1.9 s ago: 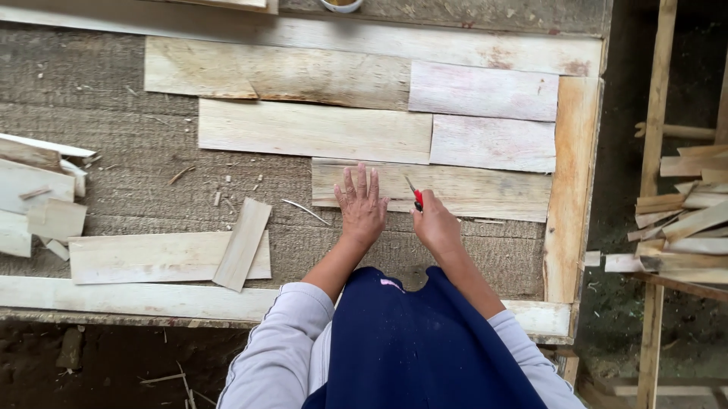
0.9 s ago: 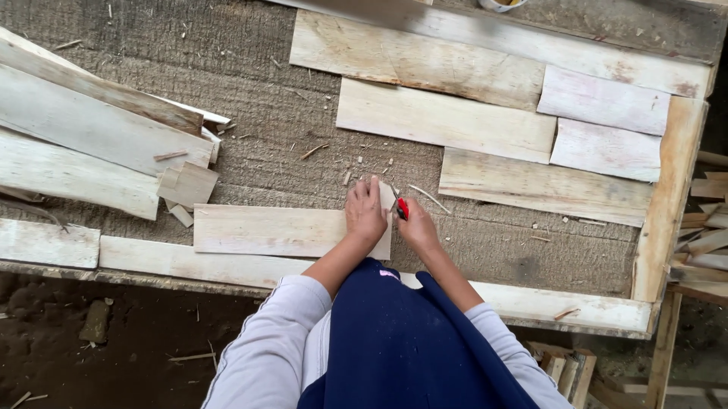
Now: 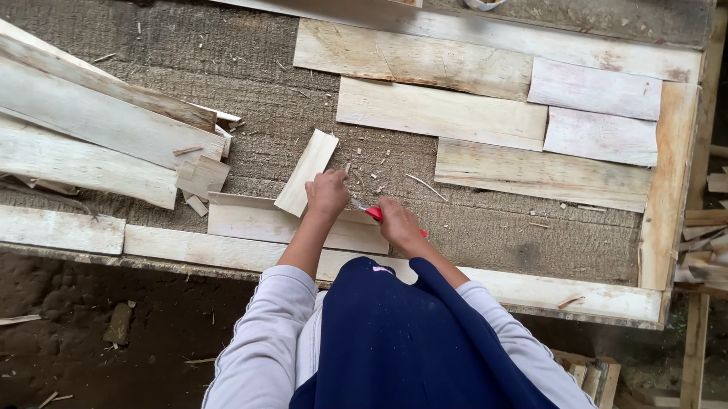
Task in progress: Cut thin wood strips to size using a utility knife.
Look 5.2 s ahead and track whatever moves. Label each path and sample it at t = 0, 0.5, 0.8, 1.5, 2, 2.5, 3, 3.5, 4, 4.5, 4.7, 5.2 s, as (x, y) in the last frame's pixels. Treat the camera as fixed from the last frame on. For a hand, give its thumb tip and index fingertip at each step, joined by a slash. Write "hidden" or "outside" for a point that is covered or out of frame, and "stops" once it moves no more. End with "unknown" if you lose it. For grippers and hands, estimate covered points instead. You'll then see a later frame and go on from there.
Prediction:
red utility knife: (377, 214) (452, 175) (484, 184) (498, 218) (507, 215) (444, 183) (433, 181) (423, 174) (441, 179) (440, 168) (423, 171) (418, 175)
short narrow wood strip: (307, 172) (277, 155) (277, 155) (278, 152) (267, 183) (262, 188) stops
medium pinkish-white wood strip: (299, 224) (348, 193) (362, 182) (399, 186) (424, 159) (345, 128) (322, 146) (323, 136) (339, 145) stops
left hand: (340, 184)/(349, 180) (347, 166)/(339, 182) (342, 185)/(355, 181) (301, 145)/(305, 132) (296, 172)/(304, 174) (336, 160)/(335, 141) (315, 161)/(313, 160) (318, 152)/(318, 152) (332, 163)/(328, 164) (345, 172)/(344, 180) (351, 179)/(350, 147) (347, 172)/(348, 136)
right hand: (384, 223)/(382, 214) (432, 184)/(434, 176) (466, 180)/(467, 174) (490, 210)/(506, 208) (507, 200)/(516, 197) (436, 172)/(449, 171) (417, 184)/(423, 177) (411, 179)/(414, 176) (426, 181)/(432, 177) (426, 172)/(442, 164) (413, 179)/(423, 169) (407, 184)/(420, 176)

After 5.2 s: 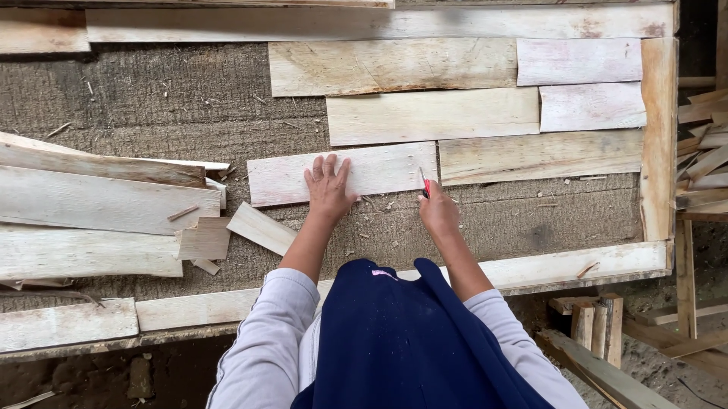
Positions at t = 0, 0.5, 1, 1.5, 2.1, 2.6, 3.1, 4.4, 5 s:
red utility knife: (427, 187) (427, 189) (441, 178) (452, 171) (434, 178) (463, 160) (459, 149) (432, 174) (448, 164)
left hand: (355, 199)/(347, 162) (354, 197)/(349, 164) (356, 198)/(349, 164) (354, 197)/(348, 163) (353, 197)/(348, 163) (394, 200)/(395, 167) (393, 191)/(398, 164) stops
right hand: (418, 200)/(428, 187) (420, 201)/(430, 188) (436, 187)/(442, 177) (446, 181)/(453, 173) (426, 189)/(434, 182) (452, 170)/(462, 160) (442, 156)/(454, 147) (421, 180)/(433, 179) (438, 169)/(446, 172)

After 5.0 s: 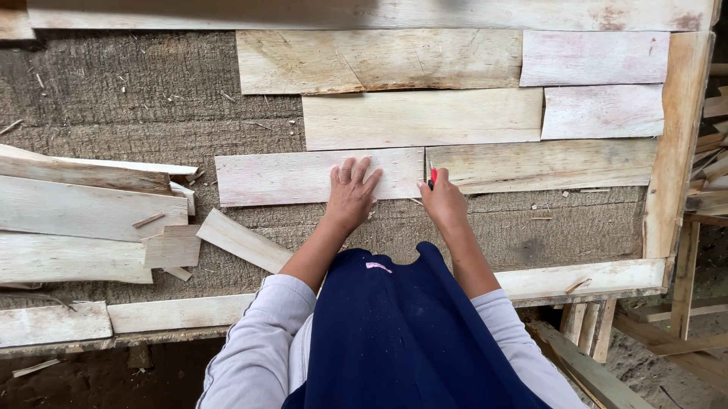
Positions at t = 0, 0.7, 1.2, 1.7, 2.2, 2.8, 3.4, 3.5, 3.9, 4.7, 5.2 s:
red utility knife: (432, 177) (436, 176) (418, 182) (427, 202) (505, 203) (566, 184) (567, 183) (567, 184) (566, 183) (566, 183) (575, 188)
left hand: (370, 202)/(379, 174) (370, 202)/(379, 174) (371, 202)/(381, 174) (383, 200)/(391, 180) (430, 202)/(440, 184) (510, 192)/(507, 155) stops
right hand: (420, 184)/(430, 185) (422, 183)/(436, 182) (407, 192)/(421, 189) (417, 210)/(427, 203) (497, 203)/(509, 193) (557, 194)/(569, 179) (561, 195)/(573, 178) (560, 196)/(572, 179) (560, 195)/(573, 177) (558, 194)/(571, 177) (569, 193)/(577, 181)

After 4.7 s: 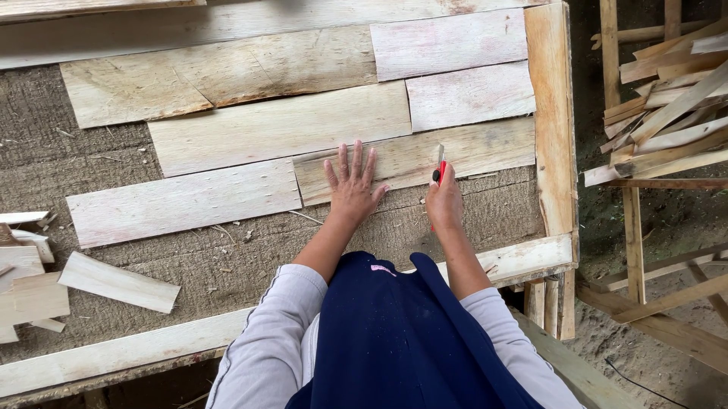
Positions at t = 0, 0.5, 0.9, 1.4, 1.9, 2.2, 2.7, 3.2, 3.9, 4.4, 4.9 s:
red utility knife: (440, 173) (442, 178) (405, 179) (250, 221) (175, 259) (154, 264) (16, 259) outside outside outside outside
long grey-white wood strip: (17, 265) (17, 265) (17, 265) (17, 265) (17, 265) (17, 265) (17, 265) outside outside outside outside
long pale wood strip: (23, 217) (23, 217) (23, 217) (23, 217) (23, 217) (23, 217) (23, 217) outside outside outside outside
small square wood scrap: (34, 299) (34, 299) (34, 299) (34, 299) (34, 299) (34, 299) outside outside stops
left hand: (388, 187)/(374, 152) (388, 188)/(374, 152) (367, 192)/(357, 157) (234, 235)/(218, 202) (158, 261)/(132, 227) (136, 284)/(135, 272) (15, 295)/(18, 292) outside outside outside outside
right hand: (433, 186)/(445, 166) (436, 184)/(445, 170) (392, 181)/(404, 177) (241, 227)/(249, 221) (169, 270)/(169, 260) (143, 275)/(156, 268) (8, 264)/(3, 249) outside outside outside outside

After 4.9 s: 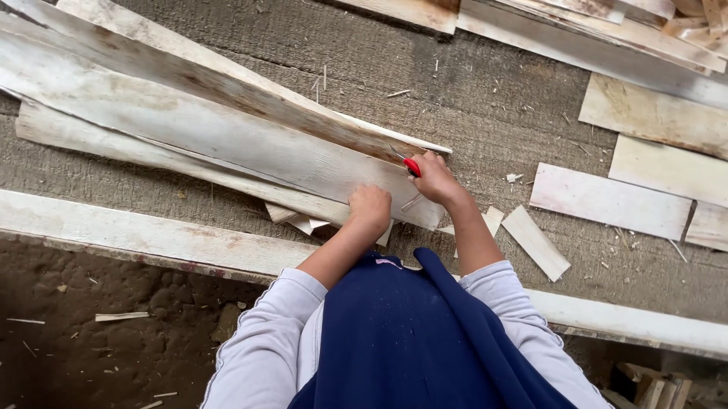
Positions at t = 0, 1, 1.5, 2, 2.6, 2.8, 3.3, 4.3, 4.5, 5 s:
red utility knife: (412, 167) (495, 220) (510, 222) (498, 197) (386, 177) (392, 163) (444, 171) (562, 226) (548, 237) (607, 226)
short narrow wood strip: (536, 243) (536, 243) (536, 243) (536, 243) (536, 243) (536, 243) (536, 243) (529, 233) (525, 232) (588, 246)
long grey-white wood strip: (182, 123) (226, 140) (226, 140) (226, 140) (134, 123) (133, 125) (226, 135) (451, 240) (431, 237) (459, 245)
long cream wood strip: (193, 168) (215, 168) stops
long pale wood strip: (239, 74) (253, 78) stops
small square wood scrap: (487, 223) (496, 239) (501, 238) (464, 230) (310, 225) stops
left hand: (376, 205)/(379, 205) (465, 234)/(474, 219) (472, 230)/(474, 224) (444, 223)/(447, 214) (299, 186)/(303, 180) (302, 188)/(314, 139) (355, 165)/(372, 152) (505, 242)/(490, 240) (502, 246)/(488, 245) (527, 249)/(514, 247)
right hand: (407, 182)/(410, 169) (490, 231)/(492, 208) (500, 231)/(504, 211) (486, 201)/(487, 191) (370, 194)/(388, 163) (383, 178)/(396, 169) (434, 182)/(440, 166) (554, 236)/(556, 231) (534, 248)/(552, 233) (609, 236)/(610, 226)

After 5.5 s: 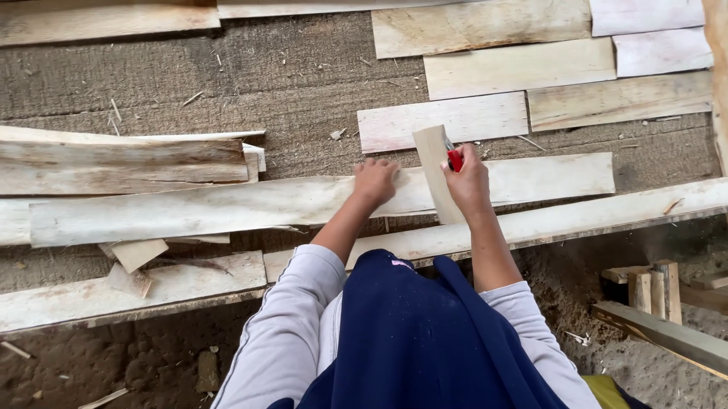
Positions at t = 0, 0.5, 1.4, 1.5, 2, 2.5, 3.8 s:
red utility knife: (455, 160) (393, 184) (369, 222) (371, 221) (396, 211) (429, 197) (380, 213)
short narrow wood strip: (441, 175) (375, 203) (377, 195) (376, 195) (381, 196) (416, 180) (366, 207)
long grey-white wood strip: (324, 200) (339, 198) (336, 201) (334, 202) (333, 200) (335, 202) (345, 198)
left hand: (392, 180)/(399, 170) (355, 200)/(347, 171) (340, 208)/(350, 179) (341, 202)/(354, 174) (358, 204)/(355, 176) (360, 191)/(362, 177) (366, 214)/(363, 190)
right hand: (442, 165)/(455, 159) (380, 191)/(385, 185) (369, 230)/(372, 200) (361, 224)/(371, 208) (384, 214)/(389, 211) (415, 198)/(419, 196) (367, 217)/(377, 190)

